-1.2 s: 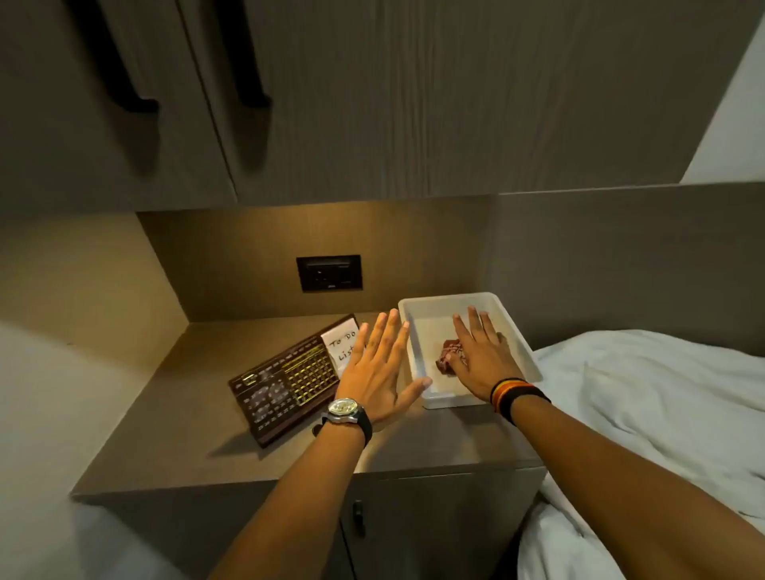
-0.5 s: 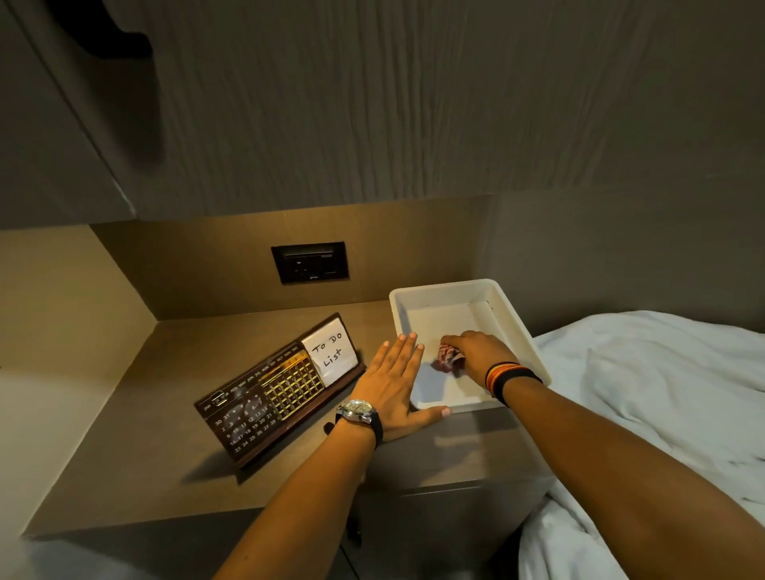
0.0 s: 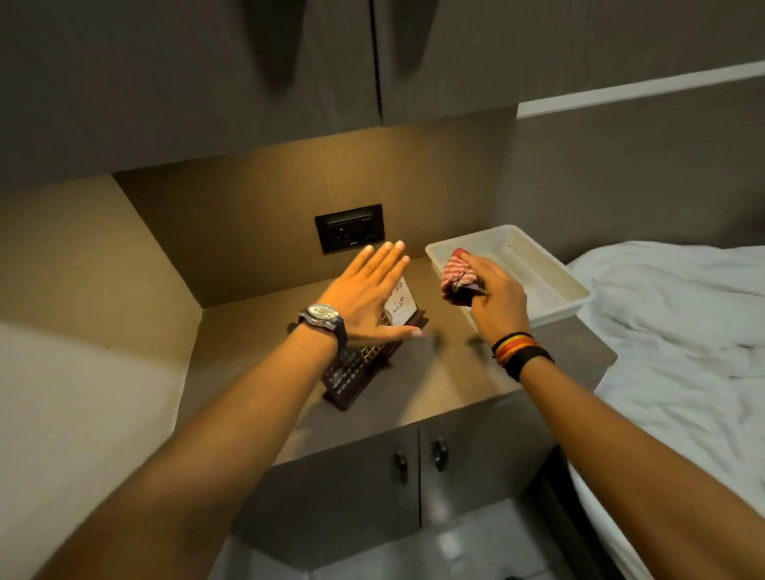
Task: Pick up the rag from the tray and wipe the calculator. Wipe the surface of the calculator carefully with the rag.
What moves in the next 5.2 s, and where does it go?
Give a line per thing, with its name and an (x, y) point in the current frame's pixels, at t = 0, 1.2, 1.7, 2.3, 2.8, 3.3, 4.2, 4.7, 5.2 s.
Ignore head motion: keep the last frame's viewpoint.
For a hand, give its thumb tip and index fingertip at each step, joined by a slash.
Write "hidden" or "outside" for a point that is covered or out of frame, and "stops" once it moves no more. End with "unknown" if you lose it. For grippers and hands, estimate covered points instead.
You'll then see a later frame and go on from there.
red and white checked rag: (459, 276) (361, 350) (357, 351) (352, 362) (362, 351) (354, 374) (362, 364) (361, 353) (355, 363)
brown calculator-like desk calendar with to-do note: (368, 344) (377, 330) (376, 329) (378, 326) (380, 322) stops
left hand: (420, 329)/(403, 255) (347, 398)/(351, 299) (346, 394)/(352, 302) (351, 389)/(353, 301) (352, 390)/(355, 298) (353, 386)/(357, 298) (357, 386)/(359, 298) (352, 386)/(359, 298) (357, 381)/(357, 296)
right hand: (483, 294)/(462, 254) (376, 379)/(369, 330) (351, 363)/(365, 328) (357, 376)/(361, 340) (363, 365)/(371, 330) (349, 397)/(364, 349) (364, 392)/(370, 343) (364, 390)/(368, 336) (369, 392)/(365, 338)

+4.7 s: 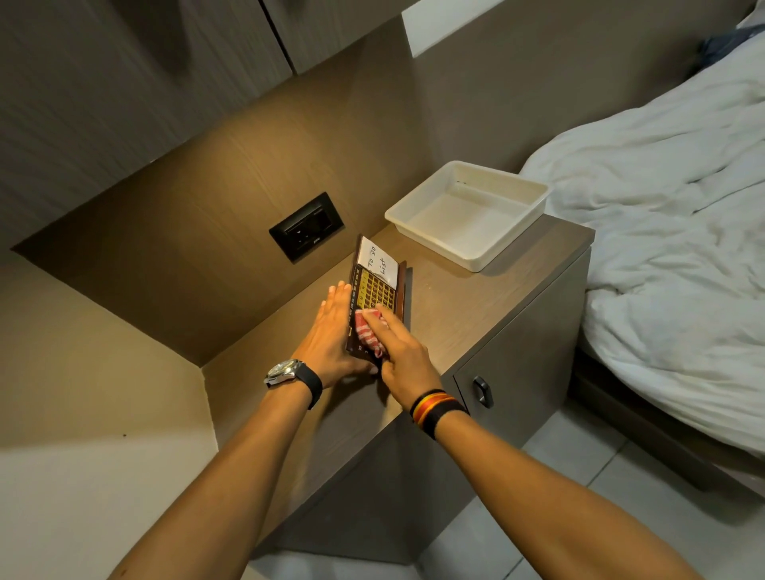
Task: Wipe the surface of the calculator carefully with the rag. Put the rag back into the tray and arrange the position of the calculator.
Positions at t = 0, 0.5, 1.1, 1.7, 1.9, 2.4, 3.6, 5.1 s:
red and white checked rag: (369, 332) (368, 344) (362, 310) (379, 339) (377, 321) (423, 277) (472, 226) (473, 226)
brown calculator-like desk calendar with to-do note: (378, 297) (377, 296) (376, 287) (378, 287) (378, 285) (378, 294) (388, 279) (356, 295)
left hand: (375, 367)/(345, 284) (377, 360)/(341, 282) (381, 352)/(343, 285) (383, 349)/(343, 276) (384, 351)/(345, 275) (386, 342)/(333, 255) (502, 252)/(429, 231) (293, 316)/(298, 323)
right hand: (387, 365)/(369, 314) (393, 364)/(367, 316) (381, 327)/(361, 288) (401, 358)/(372, 316) (396, 347)/(378, 301) (444, 292)/(421, 253) (449, 243)/(426, 212) (391, 273)/(385, 249)

